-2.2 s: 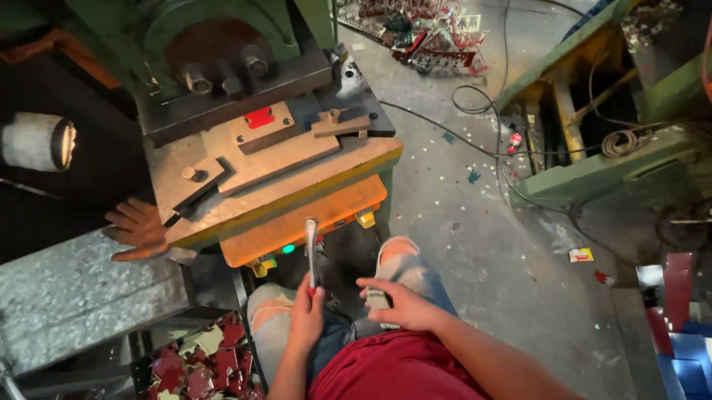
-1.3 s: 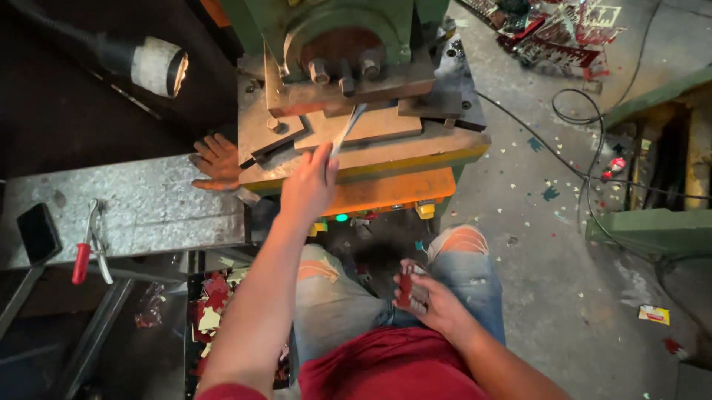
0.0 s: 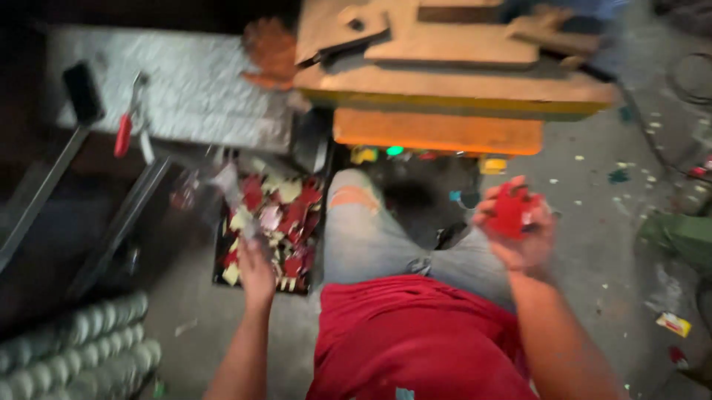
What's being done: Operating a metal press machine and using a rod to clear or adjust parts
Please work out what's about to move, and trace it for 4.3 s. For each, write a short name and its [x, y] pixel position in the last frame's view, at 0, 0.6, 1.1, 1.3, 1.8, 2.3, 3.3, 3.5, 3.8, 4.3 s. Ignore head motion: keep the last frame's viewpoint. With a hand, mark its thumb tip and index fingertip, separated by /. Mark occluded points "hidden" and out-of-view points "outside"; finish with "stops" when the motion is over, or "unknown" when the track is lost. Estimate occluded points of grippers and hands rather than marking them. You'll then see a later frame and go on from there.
metal rod tool with red handle: [241, 213] [437, 244] [473, 23] [468, 14] [475, 8] [421, 154] [494, 31] [490, 10] [509, 1] [503, 8]
stack of red notched plates: [513, 213] [496, 205] [476, 248] [469, 252] [468, 248] [468, 246] [468, 249] stops
red notched plate: [510, 210] [488, 199] outside outside outside outside hidden hidden hidden hidden
left hand: [256, 241]/[248, 236] [401, 284]/[412, 258] [459, 61]/[454, 65] [454, 46]/[451, 43] [469, 28]/[461, 31] [422, 190]/[423, 180] [471, 66]/[481, 32] [458, 57]/[465, 28] [478, 42]/[489, 7] [468, 52]/[484, 12]
right hand: [540, 211]/[520, 178] [520, 209]/[505, 170] [495, 244]/[486, 222] [485, 248]/[478, 225] [478, 242]/[474, 221] [478, 234]/[476, 219] [476, 238]/[473, 223] stops

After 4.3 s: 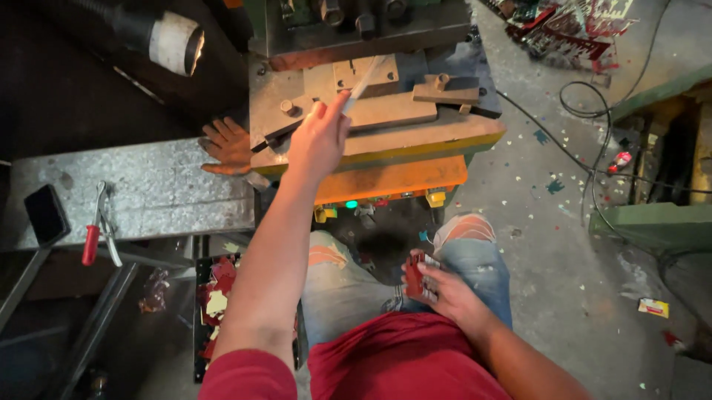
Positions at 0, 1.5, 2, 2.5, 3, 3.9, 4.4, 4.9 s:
metal rod tool with red handle: [358, 88] [356, 90] [348, 91] [318, 195] [347, 200] [333, 98] [351, 88] [343, 86]
left hand: [346, 122]/[346, 93] [354, 115]/[354, 116] [342, 109]/[343, 109] [337, 224]/[324, 209] [350, 232]/[345, 213] [324, 124]/[320, 106] [342, 112]/[340, 89] [332, 120]/[328, 97]
right hand: [419, 265]/[413, 254] [408, 275]/[407, 256] [407, 271]/[407, 254] [404, 272]/[405, 255] [402, 272]/[402, 255] stops

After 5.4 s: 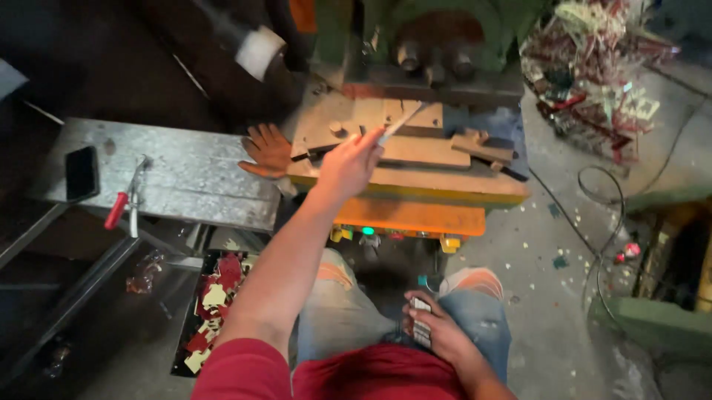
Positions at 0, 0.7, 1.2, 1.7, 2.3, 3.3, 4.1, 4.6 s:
metal rod tool with red handle: [396, 126] [399, 130] [394, 128] [379, 133] [210, 259] [396, 276] [400, 138] [402, 132]
stack of red notched plates: [419, 320] [422, 323] [423, 322] [421, 321] [457, 316] [450, 281] [434, 327] [445, 325]
red notched plate: hidden hidden hidden [394, 117] [228, 221] hidden hidden hidden
red notched plate: hidden hidden hidden hidden [456, 314] [422, 232] [414, 114] [414, 108]
left hand: [377, 151]/[379, 130] [383, 154]/[385, 133] [381, 149]/[382, 130] [366, 156]/[363, 142] [206, 294]/[201, 289] [376, 319]/[384, 299] [388, 159]/[386, 163] [394, 152]/[390, 163]
right hand: [414, 314]/[409, 295] [415, 314]/[410, 297] [417, 314]/[411, 295] [415, 314]/[410, 295] [476, 314]/[454, 289] [467, 268]/[455, 253] [427, 348]/[426, 300] [428, 336]/[431, 304]

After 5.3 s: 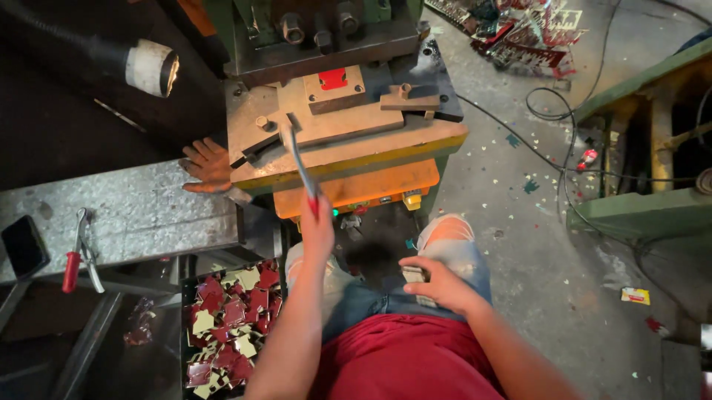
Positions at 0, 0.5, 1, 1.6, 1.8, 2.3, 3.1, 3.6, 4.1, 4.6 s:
metal rod tool with red handle: [301, 169] [332, 210] [343, 214] [330, 135] [314, 101] [326, 91] [329, 94] [323, 98] [331, 97] [313, 105]
stack of red notched plates: [416, 283] [400, 287] [406, 281] stops
red notched plate: [333, 79] [333, 79] hidden hidden hidden hidden hidden hidden hidden [319, 83]
left hand: [326, 200]/[317, 186] [342, 241]/[333, 223] [344, 248]/[340, 230] [312, 169]/[312, 146] [302, 130]/[301, 109] [313, 114]/[313, 90] [313, 124]/[313, 107] [314, 129]/[309, 108] [319, 128]/[316, 115] [305, 133]/[298, 120]
right hand: [406, 292]/[401, 266] [388, 282]/[384, 259] [400, 276]/[400, 255] [397, 286]/[393, 265] [398, 285]/[394, 265] [398, 285]/[394, 265] [397, 284]/[393, 263] [394, 281]/[393, 261] [392, 281]/[392, 262] [399, 285]/[394, 266]

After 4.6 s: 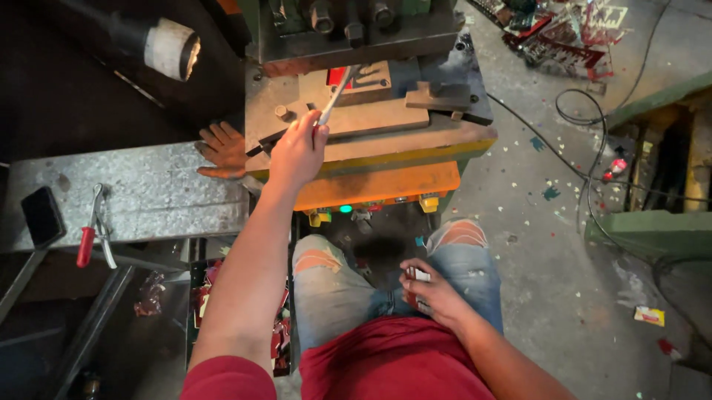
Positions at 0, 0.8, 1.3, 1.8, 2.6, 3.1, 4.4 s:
metal rod tool with red handle: [333, 100] [254, 209] [210, 366] [358, 286] [402, 269] [339, 153] [353, 95]
stack of red notched plates: [416, 288] [412, 287] [405, 272] [411, 244] [444, 240] [421, 277] [413, 289]
red notched plate: hidden hidden [402, 272] [409, 242] [440, 238] [349, 106] [371, 76]
left hand: [323, 129]/[317, 115] [251, 249]/[252, 236] [215, 395]/[211, 396] [342, 331]/[344, 302] [380, 307]/[391, 292] [335, 196]/[340, 179] [352, 118]/[351, 121]
right hand: [407, 288]/[404, 269] [406, 279]/[404, 265] [411, 263]/[396, 246] [429, 238]/[413, 213] [461, 236]/[443, 209] [432, 268]/[425, 251] [415, 280]/[407, 267]

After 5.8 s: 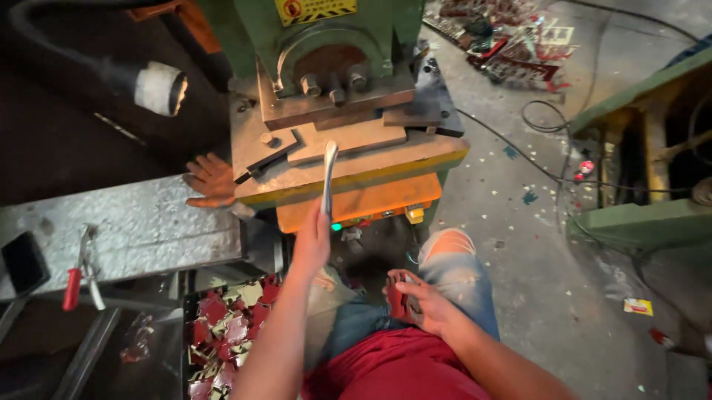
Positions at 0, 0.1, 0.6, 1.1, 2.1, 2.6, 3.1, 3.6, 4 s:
metal rod tool with red handle: [327, 186] [322, 162] [330, 125] [327, 123] [297, 134] [218, 231] [227, 342] [363, 269] [329, 130]
stack of red notched plates: [400, 298] [399, 297] [401, 295] [400, 295] [398, 298] [398, 288] [389, 287] [419, 259] [402, 299]
red notched plate: hidden hidden hidden hidden [310, 110] [226, 193] hidden hidden hidden
red notched plate: hidden hidden hidden hidden hidden [396, 288] [386, 286] [376, 231] [337, 103]
left hand: [324, 217]/[327, 200] [316, 195]/[319, 181] [321, 153]/[314, 136] [317, 151]/[312, 136] [296, 157]/[300, 152] [224, 267]/[223, 262] [247, 368]/[238, 366] [358, 314]/[357, 290] [326, 160]/[325, 151]
right hand: [401, 287]/[391, 274] [401, 285]/[391, 273] [399, 283]/[393, 270] [396, 285]/[391, 272] [402, 288]/[390, 277] [404, 274]/[394, 264] [397, 275]/[384, 263] [432, 241]/[419, 230] [395, 296]/[389, 281]

